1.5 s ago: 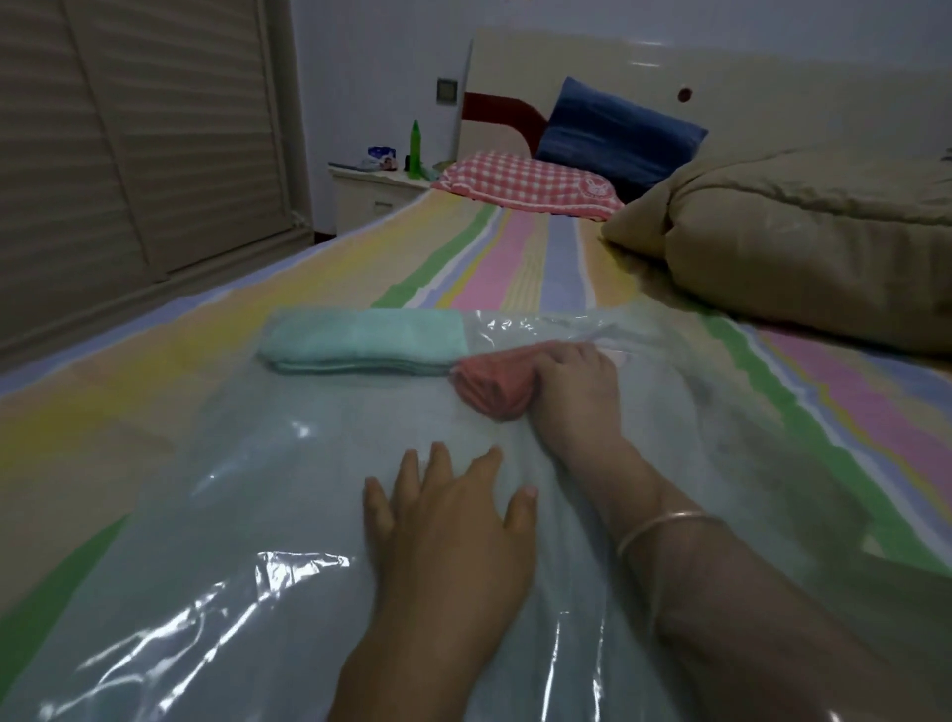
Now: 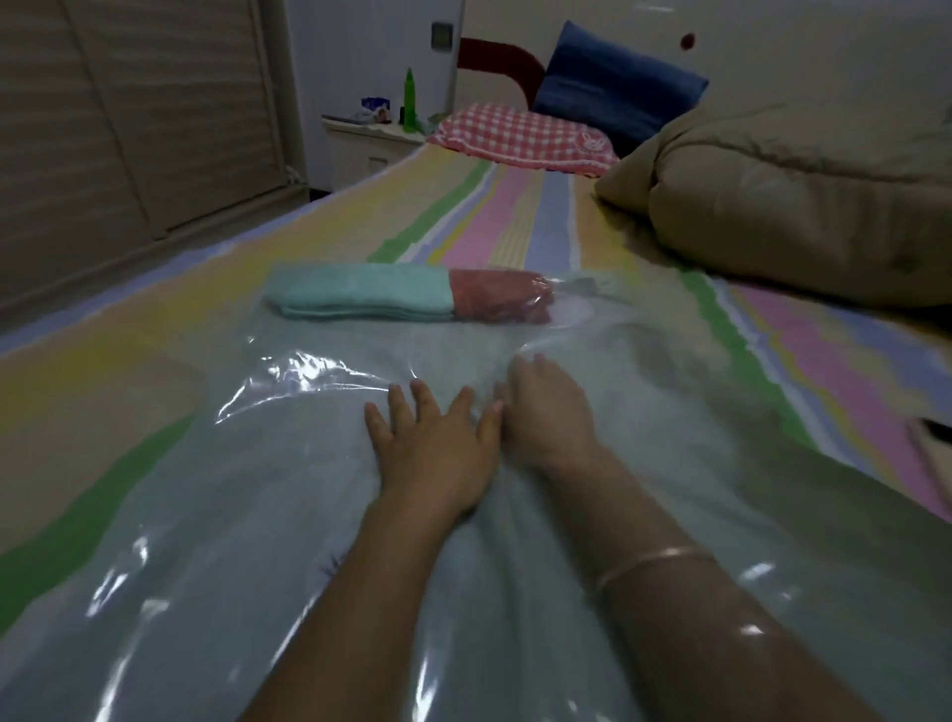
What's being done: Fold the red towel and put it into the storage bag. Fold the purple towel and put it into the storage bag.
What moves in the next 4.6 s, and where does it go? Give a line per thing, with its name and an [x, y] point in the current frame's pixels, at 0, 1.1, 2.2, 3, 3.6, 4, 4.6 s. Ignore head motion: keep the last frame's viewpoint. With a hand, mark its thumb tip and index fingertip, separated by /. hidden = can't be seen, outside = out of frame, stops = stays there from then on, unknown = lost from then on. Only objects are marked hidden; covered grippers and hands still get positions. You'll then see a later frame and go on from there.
clear plastic storage bag: [446, 506] [451, 529] stops

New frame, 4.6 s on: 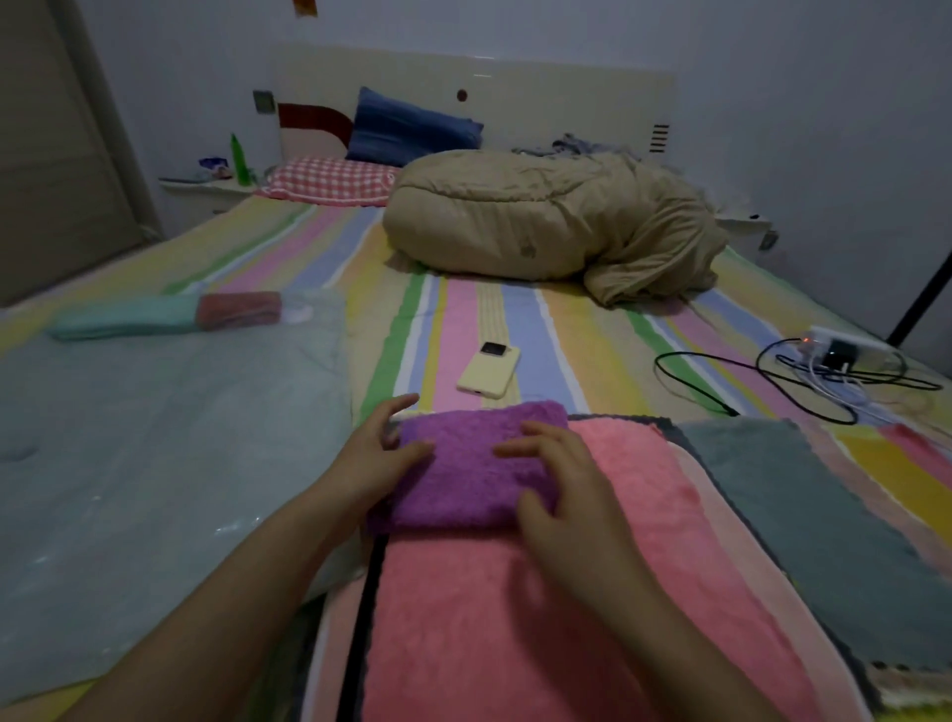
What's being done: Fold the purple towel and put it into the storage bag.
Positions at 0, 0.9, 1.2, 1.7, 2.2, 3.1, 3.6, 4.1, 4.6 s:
purple towel: [476, 466] [553, 482] [582, 505] [600, 496] [510, 502] [424, 498] [172, 575] [110, 568] [124, 600]
left hand: [430, 440]/[427, 400] [478, 463]/[483, 430] [500, 495]/[510, 448] [567, 494]/[558, 432] [453, 473]/[472, 465] [429, 455]/[435, 460] [190, 507]/[215, 524] [98, 523]/[128, 545] [30, 659]/[55, 614]
right hand: [523, 498]/[487, 457] [617, 461]/[626, 409] [648, 502]/[667, 470] [625, 489]/[627, 483] [509, 575]/[506, 510] [437, 495]/[437, 477] [110, 645]/[214, 534] [44, 626]/[148, 555] [125, 614]/[131, 624]

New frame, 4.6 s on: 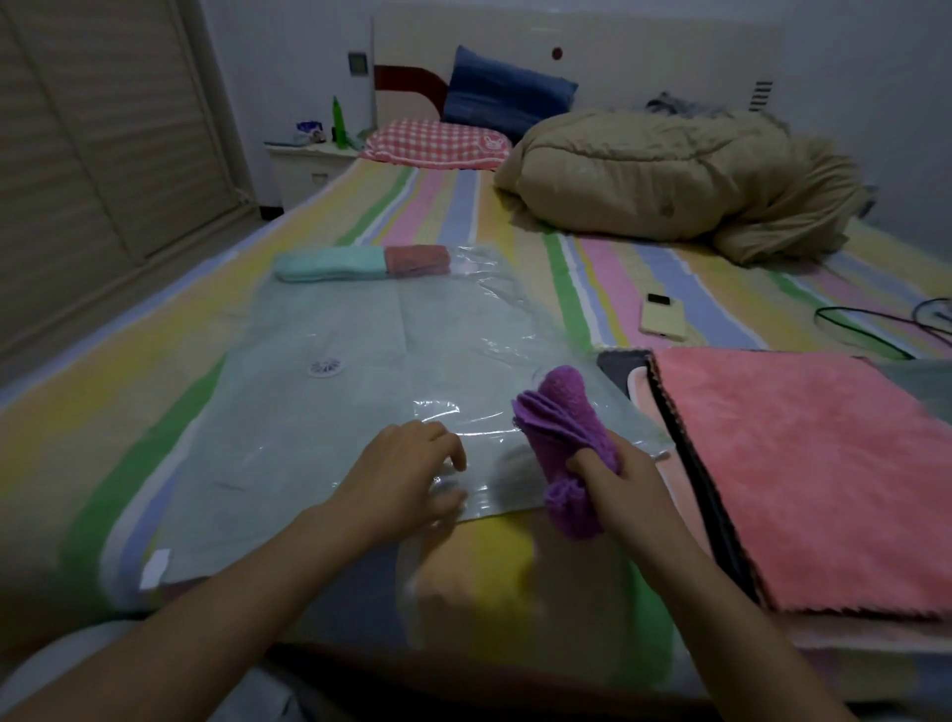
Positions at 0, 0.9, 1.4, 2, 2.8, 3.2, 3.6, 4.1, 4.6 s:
purple towel: [565, 447] [503, 322] [477, 300] [466, 272] [465, 271] [464, 270] [467, 266] [482, 253] [482, 253]
clear plastic storage bag: [394, 387] [427, 419] [403, 363] [396, 363] [387, 371] [393, 372] [395, 371] [408, 374] [384, 379]
left hand: [467, 492]/[459, 468] [500, 299]/[493, 338] [462, 295]/[461, 288] [446, 287]/[445, 289] [438, 308]/[419, 290] [439, 313]/[421, 294] [438, 312]/[419, 294] [425, 289]/[414, 277] [531, 373]/[530, 359]
right hand: [575, 454]/[569, 464] [480, 347]/[499, 351] [471, 330]/[484, 317] [473, 294]/[483, 272] unknown

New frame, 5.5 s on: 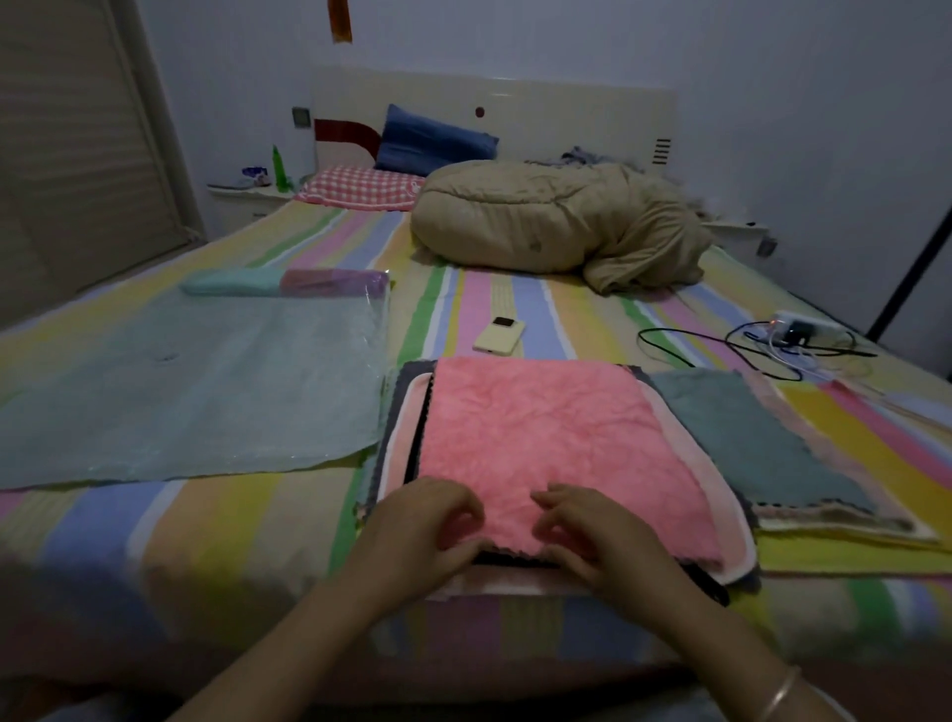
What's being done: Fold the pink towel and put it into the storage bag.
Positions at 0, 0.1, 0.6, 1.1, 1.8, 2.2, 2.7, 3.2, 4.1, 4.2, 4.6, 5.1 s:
pink towel: [553, 447] [554, 448] [549, 431] [542, 419] [534, 421] [548, 408] [531, 393] [483, 384] [514, 411] [494, 387] [505, 391] [460, 368]
left hand: [485, 540]/[480, 515] [476, 533]/[473, 518] [468, 435]/[462, 435] [455, 373]/[453, 373] [473, 350]/[467, 350] [505, 361]/[511, 339] [567, 414]/[580, 400] [446, 364]/[450, 360] [465, 391]/[482, 380] [448, 385]/[461, 372] [343, 479]/[352, 427] [308, 353]/[308, 366]
right hand: [543, 549]/[537, 533] [541, 551]/[538, 538] [606, 512]/[592, 477] [654, 388]/[643, 400] [628, 377]/[633, 382] [655, 396]/[684, 393] [605, 412]/[625, 390] [476, 401]/[449, 393] [536, 381]/[537, 366] [502, 381]/[531, 365] [496, 410]/[498, 403] [457, 359]/[451, 373]

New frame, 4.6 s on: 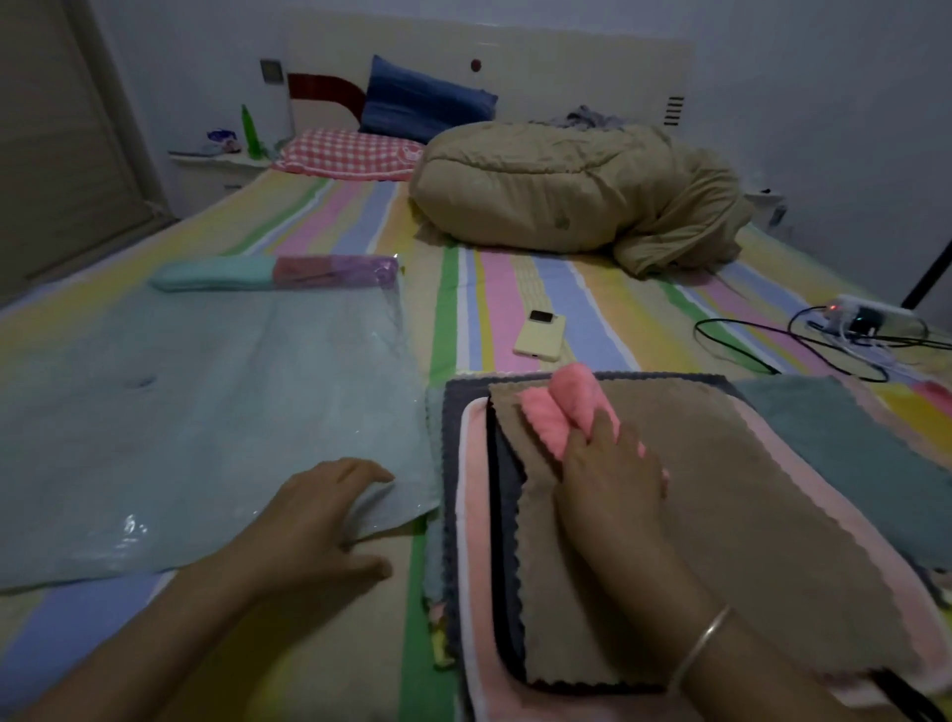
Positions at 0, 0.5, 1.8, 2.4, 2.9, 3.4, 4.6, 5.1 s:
pink towel: [574, 417] [527, 399] [348, 486] [253, 363] [217, 325] [256, 336] [190, 305] [181, 312]
clear plastic storage bag: [231, 402] [234, 403] [306, 399] [347, 415] [346, 381] [339, 387] [293, 389] [289, 409]
left hand: [399, 563]/[394, 478] [335, 389]/[335, 405] [253, 460]/[262, 462] [137, 305]/[161, 319] [101, 343]/[108, 335] [116, 381]/[115, 339] [101, 388]/[97, 345] [27, 471]/[39, 435]
right hand: [587, 457]/[580, 442] [555, 405]/[538, 419] [366, 528]/[341, 486] [240, 380]/[246, 370] [210, 330]/[195, 316] [248, 311]/[252, 321] [130, 307]/[150, 318] [161, 450]/[201, 407]

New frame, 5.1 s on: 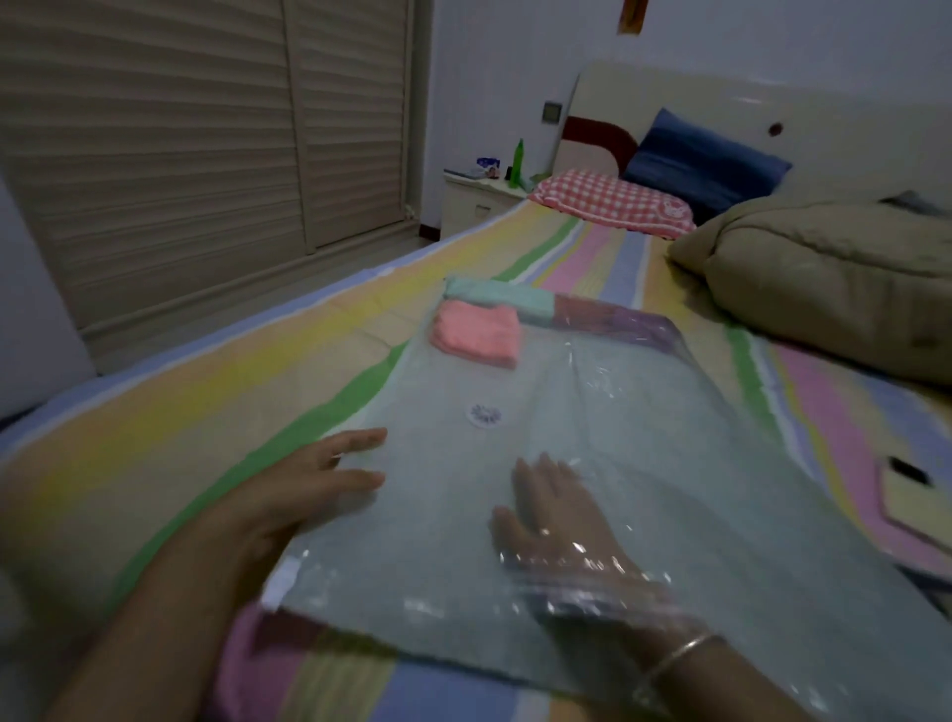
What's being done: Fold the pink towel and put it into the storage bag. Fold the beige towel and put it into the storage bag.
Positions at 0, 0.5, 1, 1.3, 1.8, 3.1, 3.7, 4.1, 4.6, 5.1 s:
clear plastic storage bag: [573, 476] [555, 465] stops
left hand: [397, 487]/[398, 441] outside/[885, 679] outside outside outside outside outside outside outside [896, 714]/[913, 688]
right hand: [496, 504]/[521, 457] outside outside outside outside outside outside outside outside outside

